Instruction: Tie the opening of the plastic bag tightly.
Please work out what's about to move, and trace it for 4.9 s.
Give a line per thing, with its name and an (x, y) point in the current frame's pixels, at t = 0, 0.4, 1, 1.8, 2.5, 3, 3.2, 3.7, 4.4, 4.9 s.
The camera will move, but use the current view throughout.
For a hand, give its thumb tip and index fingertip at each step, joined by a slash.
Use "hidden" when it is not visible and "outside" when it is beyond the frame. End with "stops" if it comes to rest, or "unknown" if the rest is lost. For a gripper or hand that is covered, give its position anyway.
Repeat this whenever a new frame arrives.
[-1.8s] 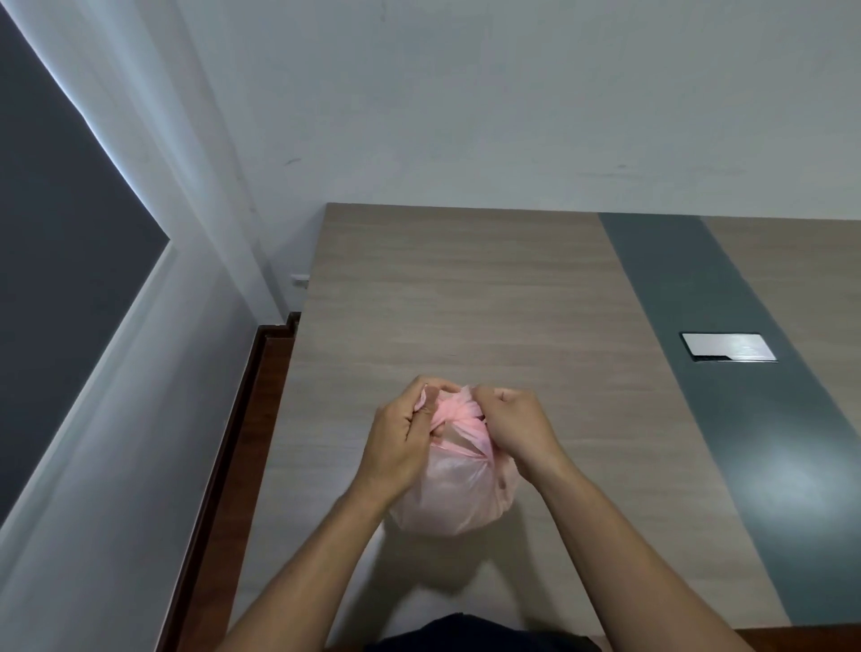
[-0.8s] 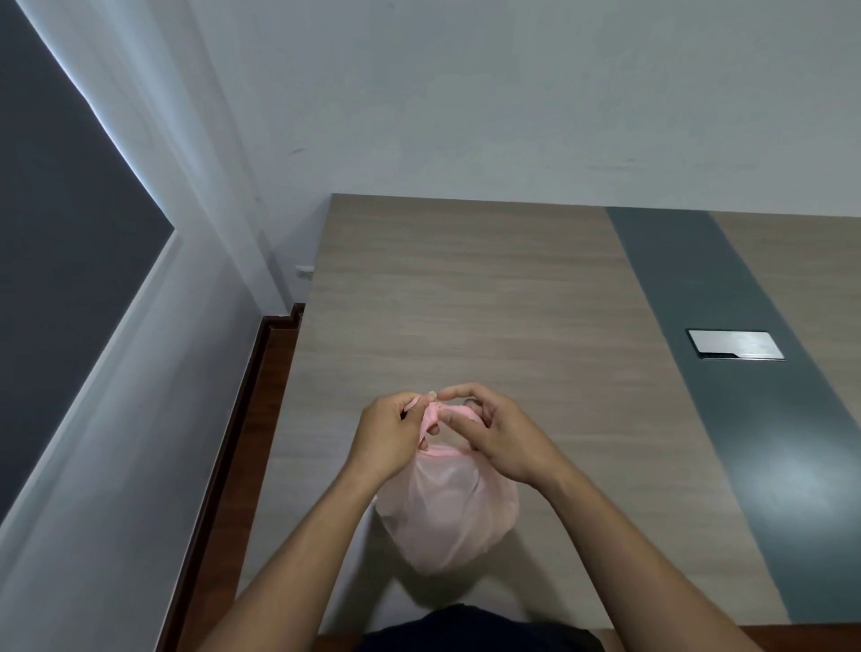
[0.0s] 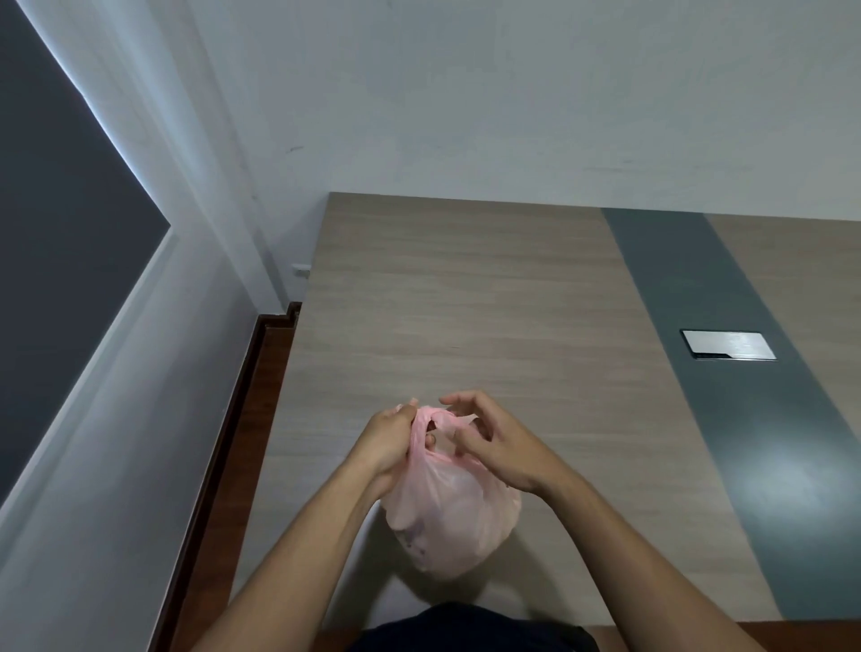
pink plastic bag: (452, 504) (440, 488) (424, 440) (443, 451) (438, 458) (434, 479) (437, 479) (440, 498) (429, 516) (437, 511)
left hand: (415, 406)/(438, 429) (413, 402)/(434, 427) (357, 394)/(366, 418) (402, 384)/(429, 405) (429, 396)/(437, 400) (433, 406)/(421, 417) (438, 429)/(426, 435) (429, 433)/(425, 442) (423, 452)/(414, 463) (408, 477)/(397, 493)
right hand: (449, 419)/(444, 402) (456, 416)/(444, 413) (494, 413)/(489, 428) (465, 392)/(449, 382) (460, 403)/(453, 394) (448, 406)/(443, 411) (454, 407)/(457, 422) (452, 429)/(463, 463) (438, 487)/(434, 454) (468, 467)/(481, 476)

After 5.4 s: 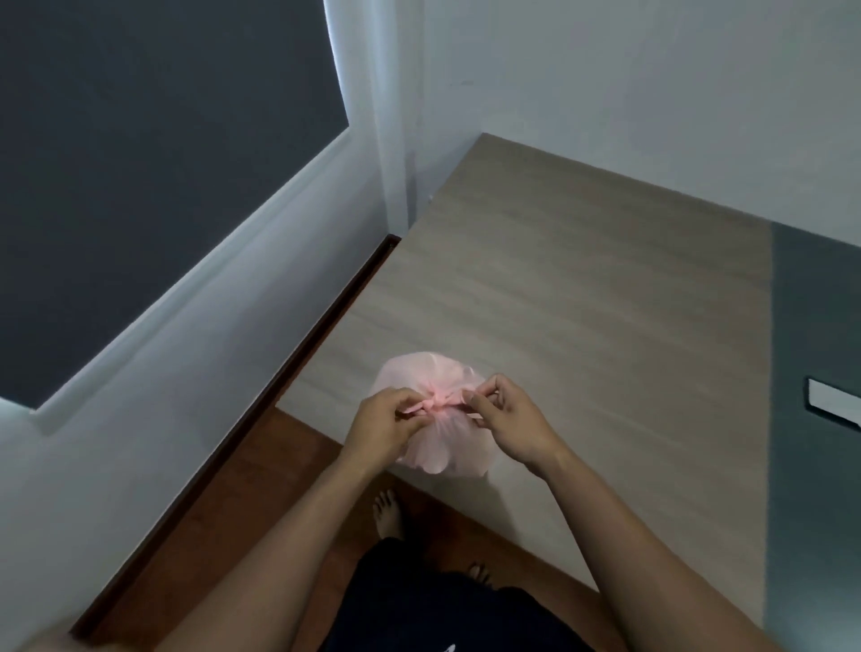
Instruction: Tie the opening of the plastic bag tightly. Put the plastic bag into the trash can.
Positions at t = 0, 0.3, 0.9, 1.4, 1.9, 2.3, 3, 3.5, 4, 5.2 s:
pink plastic bag: (436, 417) (383, 467) (220, 587) outside outside (38, 647) (151, 607) (134, 616) stops
left hand: (430, 421)/(428, 408) (353, 473)/(362, 459) outside outside outside outside outside outside outside outside
right hand: (465, 391)/(474, 404) (389, 471)/(384, 456) outside outside outside outside (72, 628)/(78, 623) (71, 625)/(70, 630) outside outside

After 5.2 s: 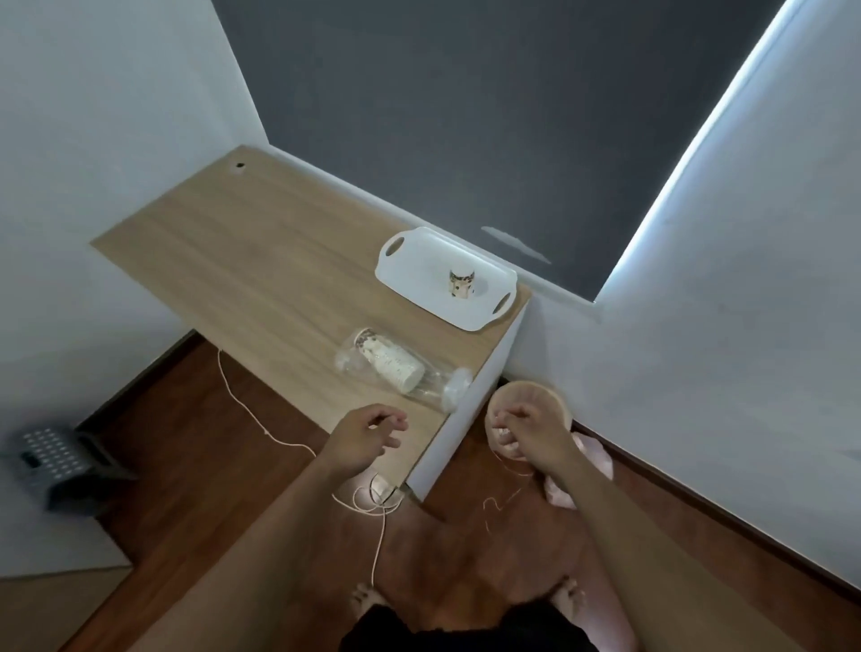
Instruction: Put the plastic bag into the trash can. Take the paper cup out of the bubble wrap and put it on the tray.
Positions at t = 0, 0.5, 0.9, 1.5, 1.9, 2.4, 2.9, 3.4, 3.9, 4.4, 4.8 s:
clear plastic sleeve: (404, 371) (404, 371) (413, 372) (410, 390) (399, 374) (389, 342) (385, 322) (386, 310) (393, 265) (419, 246) (414, 242)
stack of patterned paper cups: (401, 370) (401, 370) (405, 369) (398, 388) (388, 358) (396, 331) (401, 318) (412, 308) (428, 280) (433, 274) (462, 252)
stack of patterned paper cups: (375, 350) (375, 350) (377, 355) (375, 359) (373, 346) (371, 329) (368, 311) (369, 298) (365, 296) (391, 276) (391, 271)
left hand: (392, 418)/(405, 419) (354, 367)/(365, 369) (378, 365)/(374, 325) (373, 379)/(407, 349) (350, 350)/(395, 323) (363, 334)/(394, 307) (348, 311)/(368, 295) (346, 296)/(375, 278) (380, 254)/(378, 266) (406, 241)/(405, 241) (398, 236)/(394, 234)
right hand: (500, 418)/(495, 422) (448, 381)/(458, 387) (445, 365)/(451, 384) (438, 401)/(429, 404) (409, 389)/(401, 370) (397, 340)/(396, 330) (405, 326)/(404, 331) (420, 314)/(419, 308) (427, 278)/(428, 286) (404, 282)/(438, 251) (429, 257)/(467, 244)

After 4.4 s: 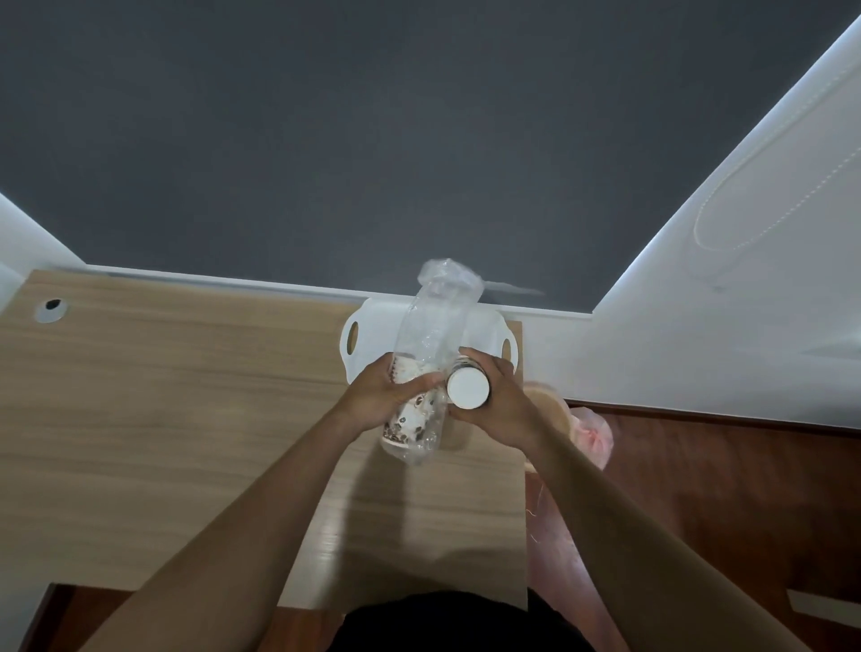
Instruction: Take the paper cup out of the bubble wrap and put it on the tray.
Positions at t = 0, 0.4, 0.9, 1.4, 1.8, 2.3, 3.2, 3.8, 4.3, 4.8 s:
clear plastic sleeve: (430, 355) (407, 339) (405, 347) (427, 384) (439, 418) (449, 421) (409, 388) (377, 338) (415, 314) (400, 317)
stack of patterned paper cups: (468, 384) (478, 338) (460, 339) (460, 339) (460, 339) (460, 339) hidden hidden hidden hidden
stack of patterned paper cups: (410, 403) (395, 384) (388, 389) (395, 395) (413, 409) (429, 412) (458, 364) (439, 358) (452, 351) (473, 324)
left hand: (444, 378)/(436, 372) (422, 369)/(395, 354) (412, 391)/(382, 370) (408, 421)/(390, 395) (419, 443)/(407, 409) (438, 458)/(415, 388) (381, 420)/(356, 408) (385, 378)/(390, 388) (416, 351)/(428, 354) (403, 354)/(412, 343)
right hand: (447, 416)/(460, 355) (449, 363)/(475, 323) (459, 345)/(476, 322) (493, 352)/(476, 360) (459, 421)/(448, 405) (494, 433)/(486, 431) (495, 353)/(498, 369) (474, 357)/(467, 369) (455, 386)/(464, 327) (453, 338)/(473, 312)

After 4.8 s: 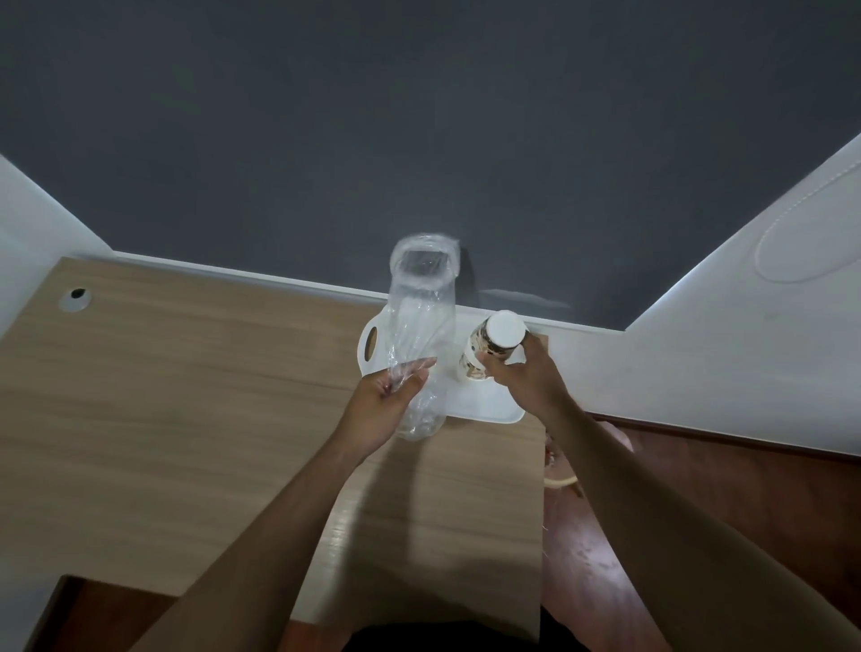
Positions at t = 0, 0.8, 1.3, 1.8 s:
clear plastic sleeve: (421, 333) (461, 362) (546, 399) (616, 438)
left hand: (422, 372)/(432, 359) (454, 417)/(453, 414) (490, 400)/(508, 389) (595, 428)/(585, 412)
right hand: (475, 355)/(497, 328) (503, 346)/(494, 353) (591, 380)/(574, 370) (623, 455)/(616, 454)

